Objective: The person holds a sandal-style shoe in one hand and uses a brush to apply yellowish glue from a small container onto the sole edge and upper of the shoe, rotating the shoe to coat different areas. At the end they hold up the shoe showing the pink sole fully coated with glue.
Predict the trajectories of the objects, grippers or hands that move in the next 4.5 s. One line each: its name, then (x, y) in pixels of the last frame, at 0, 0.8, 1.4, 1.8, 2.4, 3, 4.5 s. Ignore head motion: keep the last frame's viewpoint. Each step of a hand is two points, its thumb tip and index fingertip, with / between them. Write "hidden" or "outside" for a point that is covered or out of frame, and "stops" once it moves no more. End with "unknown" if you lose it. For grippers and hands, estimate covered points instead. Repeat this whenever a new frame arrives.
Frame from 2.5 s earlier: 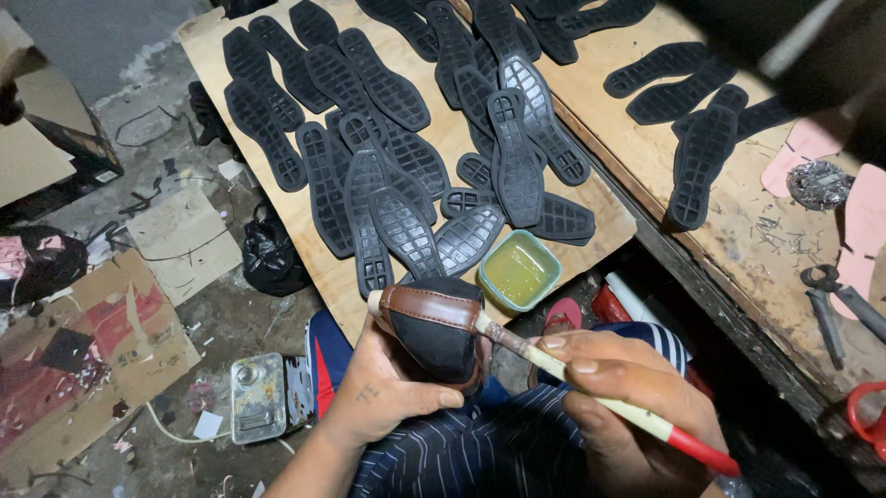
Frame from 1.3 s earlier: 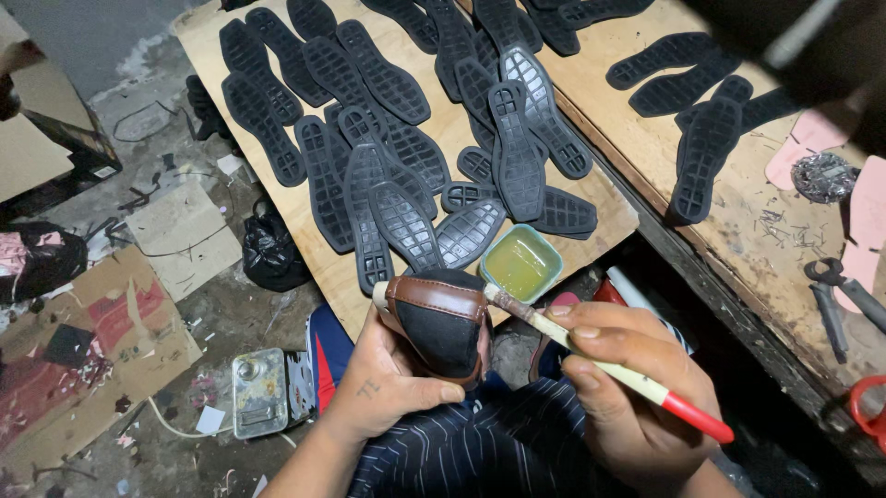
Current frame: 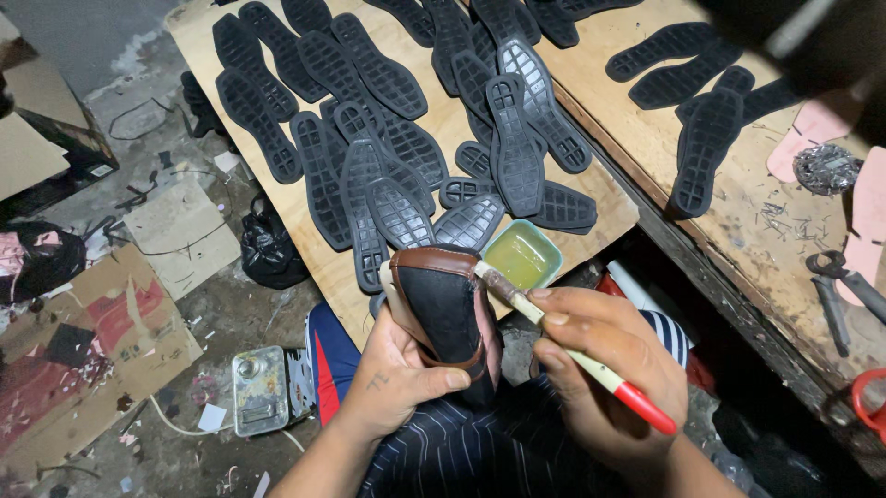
black shoe with brown straps and pink underside: (443, 318) (439, 312) (441, 309) (440, 306) (438, 299) (421, 315) (415, 313)
brush with cream and red handle: (574, 347) (560, 358) (562, 349) (556, 348) (540, 349) (585, 311) (560, 307)
left hand: (464, 375)/(441, 288) (465, 367)/(433, 281) (463, 367)/(438, 281) (465, 363)/(435, 276) (462, 360)/(438, 278) (380, 313)/(422, 262) (411, 335)/(394, 264)
right hand: (539, 345)/(562, 320) (522, 360)/(544, 330) (524, 346)/(545, 321) (514, 349)/(538, 320) (504, 355)/(520, 331) (552, 316)/(568, 284) (528, 313)/(546, 286)

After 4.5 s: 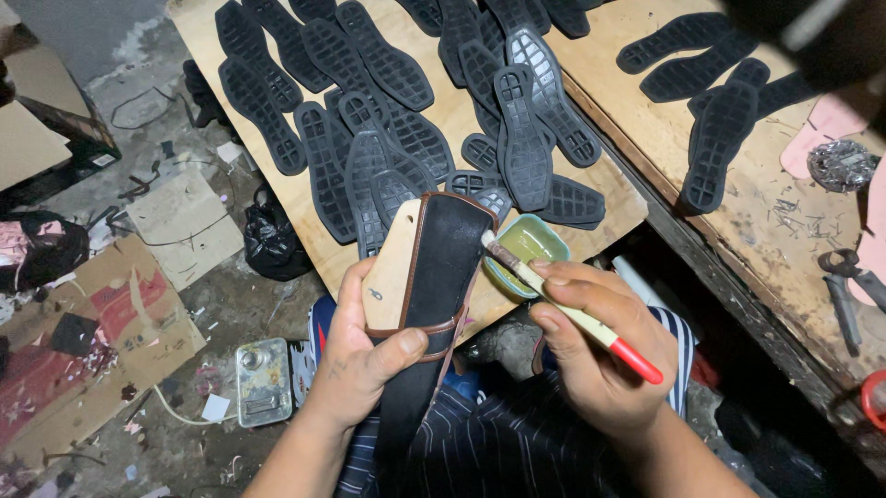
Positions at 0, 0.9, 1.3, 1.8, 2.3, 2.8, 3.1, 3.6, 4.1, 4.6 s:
brush with cream and red handle: (572, 307) (576, 311) (562, 318) (546, 340) (553, 336) (558, 321) (555, 328) (548, 340) (521, 356) (520, 359)
left hand: (420, 333)/(402, 262) (423, 331)/(414, 273) (423, 325)/(413, 270) (419, 319)/(410, 268) (422, 318)/(412, 269) (425, 316)/(409, 263) (423, 314)/(404, 262) (410, 292)/(425, 261) (404, 287)/(414, 262) (398, 281)/(401, 260)
right hand: (538, 312)/(558, 285) (544, 312)/(563, 291) (531, 323)/(549, 298) (517, 351)/(529, 326) (524, 347)/(537, 321) (536, 330)/(536, 309) (536, 340)/(535, 321) (516, 340)/(533, 319) (491, 365)/(504, 340) (492, 378)/(495, 354)

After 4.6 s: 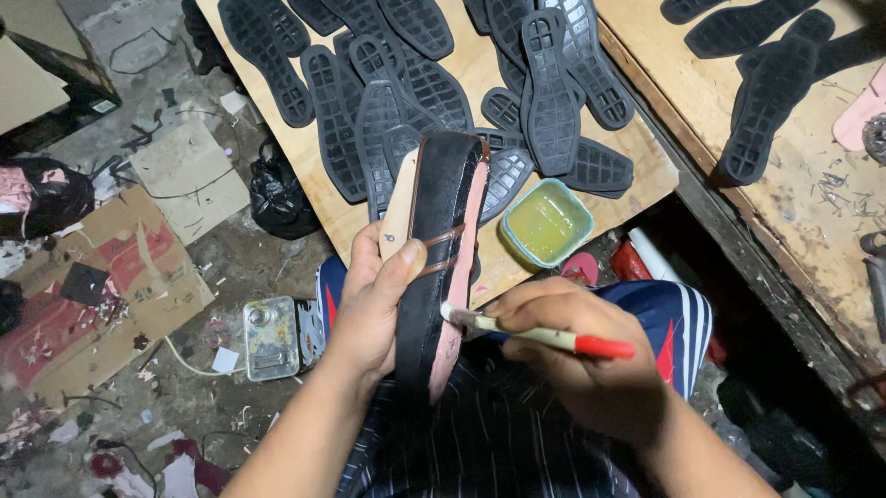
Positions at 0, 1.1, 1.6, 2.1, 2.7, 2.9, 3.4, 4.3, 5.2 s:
black shoe with brown straps and pink underside: (438, 263) (433, 252) (444, 251) (459, 259) (459, 277) (458, 267) (465, 346) (479, 296) (501, 292)
brush with cream and red handle: (540, 333) (544, 326) (545, 362) (536, 348) (584, 265) (533, 359) (582, 483) (633, 415) (645, 403)
left hand: (410, 244)/(413, 222) (433, 269)/(391, 191) (415, 240)/(420, 214) (431, 251)/(426, 205) (419, 257)/(451, 214) (423, 232)/(482, 218) (441, 317)/(497, 258) (433, 250)/(494, 227) (466, 239)/(512, 226)
right hand: (508, 351)/(513, 327) (508, 323)/(520, 304) (513, 368)/(515, 348) (504, 349)/(511, 328) (556, 270)/(561, 249) (511, 375)/(511, 353) (545, 475)/(548, 462) (608, 426)/(629, 413) (616, 403)/(639, 400)

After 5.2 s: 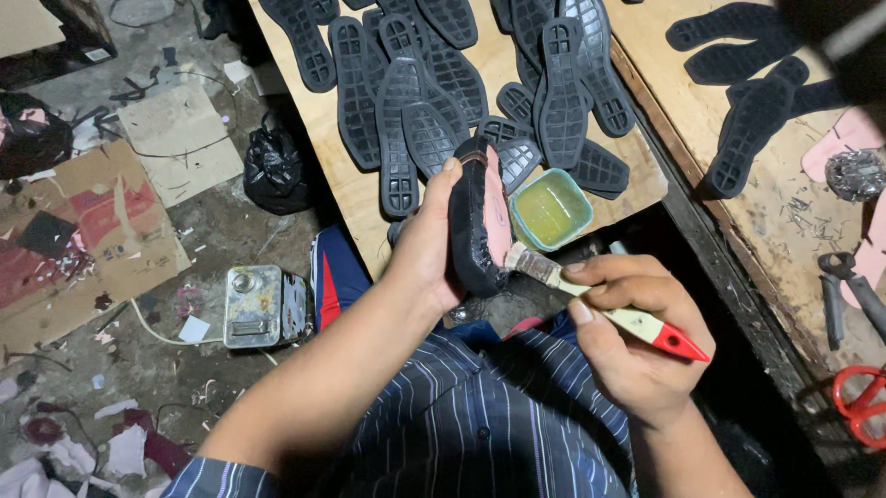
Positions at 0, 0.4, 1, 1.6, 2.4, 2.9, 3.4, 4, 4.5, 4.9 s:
black shoe with brown straps and pink underside: (479, 216) (468, 232) (503, 210) (498, 241) (487, 275) (506, 232) (534, 211) (523, 218) (518, 222) (520, 234)
brush with cream and red handle: (606, 304) (737, 274) (618, 259) (635, 261) (581, 209) (707, 254) (680, 336) (677, 302) (666, 319) (661, 332)
left hand: (451, 156)/(497, 151) (437, 153)/(528, 163) (482, 274)/(524, 236) (513, 293)/(521, 188) (502, 329)/(500, 219) (520, 269)/(519, 179) (547, 252)/(559, 172) (536, 261)/(545, 177) (527, 267)/(535, 178) (530, 269)/(534, 178)
right hand: (579, 309)/(602, 299) (733, 266)/(724, 253) (580, 292)/(574, 242) (614, 268)/(601, 244) (570, 217)/(576, 204) (704, 252)/(700, 235) (645, 323)/(673, 300) (642, 304)/(664, 279) (628, 317)/(653, 293) (619, 328)/(649, 305)

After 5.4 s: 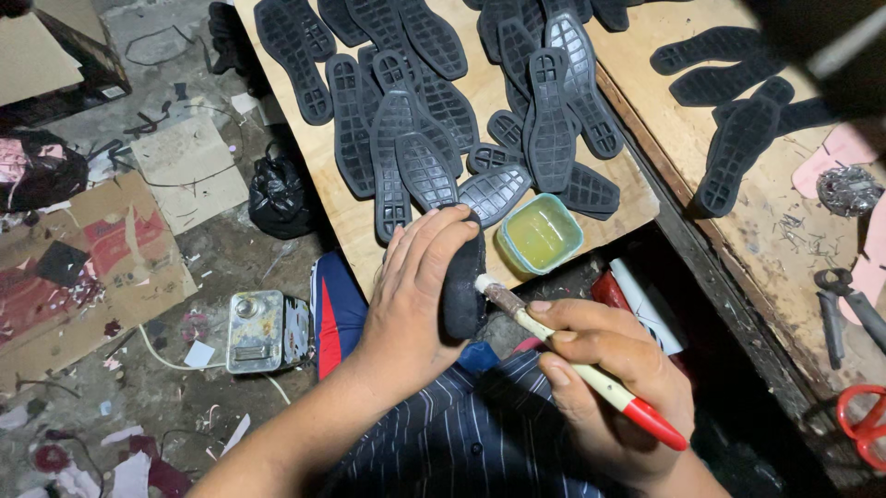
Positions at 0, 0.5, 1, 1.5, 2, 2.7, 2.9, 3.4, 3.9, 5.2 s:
black shoe with brown straps and pink underside: (464, 277) (467, 285) stops
brush with cream and red handle: (581, 364) (586, 374) (580, 365) (579, 368) (586, 362) (583, 372) (590, 364) (574, 372) (567, 371) (556, 359)
left hand: (477, 315)/(469, 224) (479, 323)/(470, 233) (487, 325)/(472, 232) (492, 331)/(468, 235) (486, 331)/(471, 236) (497, 333)/(472, 245) (496, 336)/(474, 244) (508, 340)/(476, 243) (501, 341)/(475, 250) (506, 346)/(501, 294)
right hand: (547, 362)/(570, 339) (551, 373)/(573, 351) (549, 368)/(572, 342) (546, 368)/(571, 345) (553, 363)/(576, 343) (557, 373)/(577, 357) (555, 365)/(579, 345) (543, 369)/(565, 353) (537, 368)/(562, 352) (532, 362)/(547, 345)

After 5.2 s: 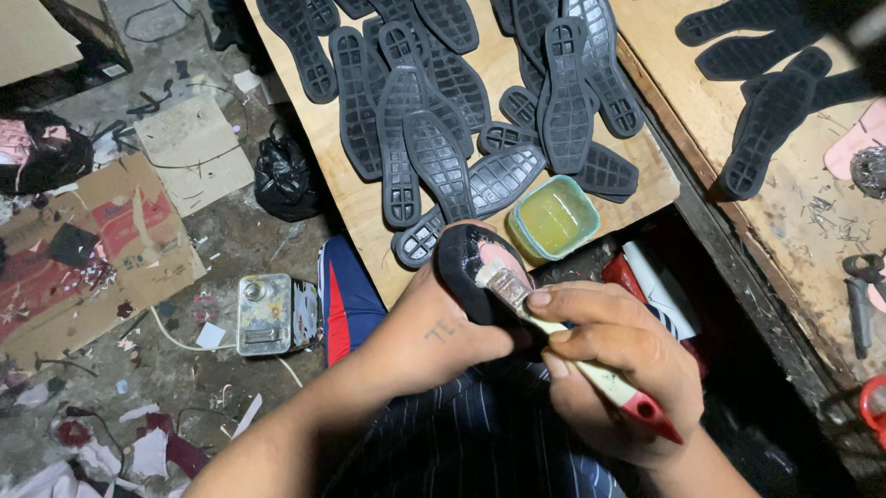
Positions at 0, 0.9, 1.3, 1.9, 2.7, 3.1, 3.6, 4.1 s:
black shoe with brown straps and pink underside: (485, 279) (487, 268) (488, 265) (471, 258) (443, 246) (457, 246) (537, 264) (565, 341)
brush with cream and red handle: (579, 356) (609, 352) (617, 348) (723, 253) (610, 195) (602, 208) stops
left hand: (521, 337)/(516, 283) (525, 331)/(526, 282) (521, 327)/(532, 290) (463, 291)/(455, 223) (403, 264)/(405, 216) (432, 290)/(418, 176) (496, 295)/(493, 179) (514, 321)/(527, 297)
right hand: (550, 356)/(567, 339) (578, 343)/(595, 326) (587, 339)/(602, 322) (711, 248)/(730, 243) (604, 185)/(619, 162) (571, 326)/(572, 250) (606, 371)/(641, 285) (623, 427)/(615, 361)

